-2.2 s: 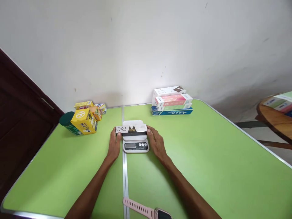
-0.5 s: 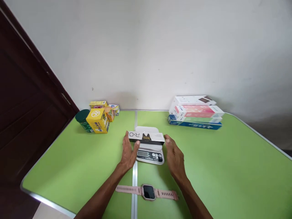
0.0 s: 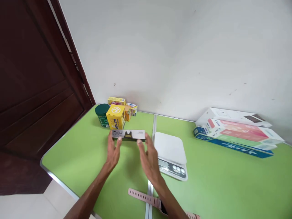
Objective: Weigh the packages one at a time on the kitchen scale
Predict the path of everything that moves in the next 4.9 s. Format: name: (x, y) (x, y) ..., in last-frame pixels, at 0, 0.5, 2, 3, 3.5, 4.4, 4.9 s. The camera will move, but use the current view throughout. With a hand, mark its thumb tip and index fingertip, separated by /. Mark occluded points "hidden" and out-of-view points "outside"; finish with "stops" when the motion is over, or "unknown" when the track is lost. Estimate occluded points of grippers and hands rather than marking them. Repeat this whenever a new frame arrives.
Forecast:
black and white R&O box: (129, 135) (107, 131) (104, 131) stops
pink toothpaste box: (242, 132) (242, 132) (252, 127) (171, 143) (171, 143) (174, 147) (110, 137)
left hand: (120, 137)/(111, 130) (104, 133)/(95, 126) (242, 120)/(215, 114) (146, 137)/(143, 131) (142, 136)/(143, 133) (158, 147)/(147, 135) (96, 136)/(96, 129)
right hand: (138, 141)/(144, 132) (111, 136)/(115, 127) outside (217, 161)/(206, 154) (203, 159)/(200, 154) (201, 158)/(197, 148) (120, 144)/(124, 134)

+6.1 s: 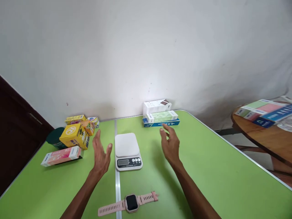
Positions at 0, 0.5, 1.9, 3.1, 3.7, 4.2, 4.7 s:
light green toothpaste box: (162, 116) (161, 116) (126, 143) (128, 145) (66, 157) (58, 154) (57, 155)
left hand: (110, 143)/(100, 131) (155, 113)/(144, 114) (97, 145)/(102, 141) (114, 152)/(110, 143) (49, 165)/(47, 159) (45, 159)/(43, 158) (101, 145)/(91, 134)
right hand: (161, 129)/(161, 124) (179, 111)/(175, 112) (153, 142)/(149, 141) (143, 147)/(143, 141) (77, 159)/(86, 147) (66, 160)/(73, 147) (155, 133)/(159, 127)

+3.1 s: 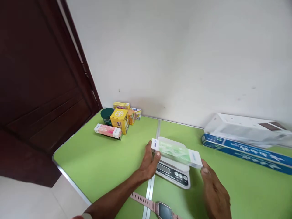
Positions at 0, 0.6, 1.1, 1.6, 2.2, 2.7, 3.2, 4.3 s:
light green toothpaste box: (176, 153) (112, 133) (106, 127) stops
blue toothpaste box: (246, 153) (246, 153) (246, 153) (246, 153) (245, 148) (243, 158) (174, 150) (172, 152)
left hand: (159, 152)/(151, 140) (101, 132)/(99, 127) (97, 127)/(95, 125) (148, 139)/(138, 123) (232, 136)/(205, 130) (225, 142)/(199, 132) (152, 142)/(144, 135) (135, 138)/(135, 133)
right hand: (202, 168)/(200, 160) (122, 139)/(128, 132) (112, 135)/(117, 127) (235, 162)/(242, 156) outside outside (211, 168)/(207, 157) (231, 178)/(218, 172)

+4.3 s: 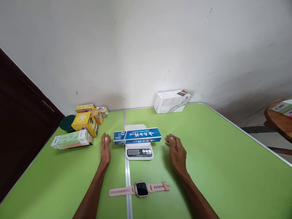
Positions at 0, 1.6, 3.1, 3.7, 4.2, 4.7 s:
blue toothpaste box: (137, 136) (72, 135) (67, 136) stops
white box with brown pictures: (172, 102) (172, 102) (173, 101) (165, 107) (136, 126) (139, 127)
left hand: (105, 137)/(106, 133) (48, 138)/(50, 136) (165, 94)/(155, 97) (150, 107)/(147, 103) unknown

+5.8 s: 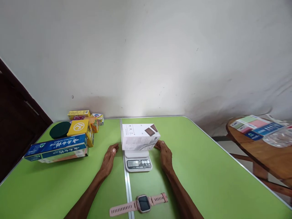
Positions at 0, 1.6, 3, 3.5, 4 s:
blue toothpaste box: (57, 147) (57, 147) (61, 147) (135, 149) (148, 146)
white box with brown pictures: (140, 137) (53, 176) (48, 174) stops
left hand: (114, 149)/(119, 144) (23, 186)/(38, 171) unknown
right hand: (162, 141)/(154, 140) (63, 185)/(76, 158) (83, 153)/(94, 134) (150, 150)/(153, 138) (162, 147)/(157, 143)

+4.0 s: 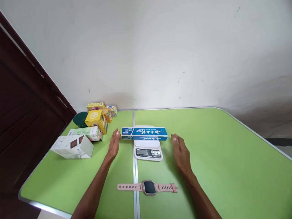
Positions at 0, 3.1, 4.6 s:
light green toothpaste box: (84, 132) (85, 133) (146, 133)
right hand: (173, 137)/(170, 134) (90, 134)/(98, 129) (171, 135)/(167, 130)

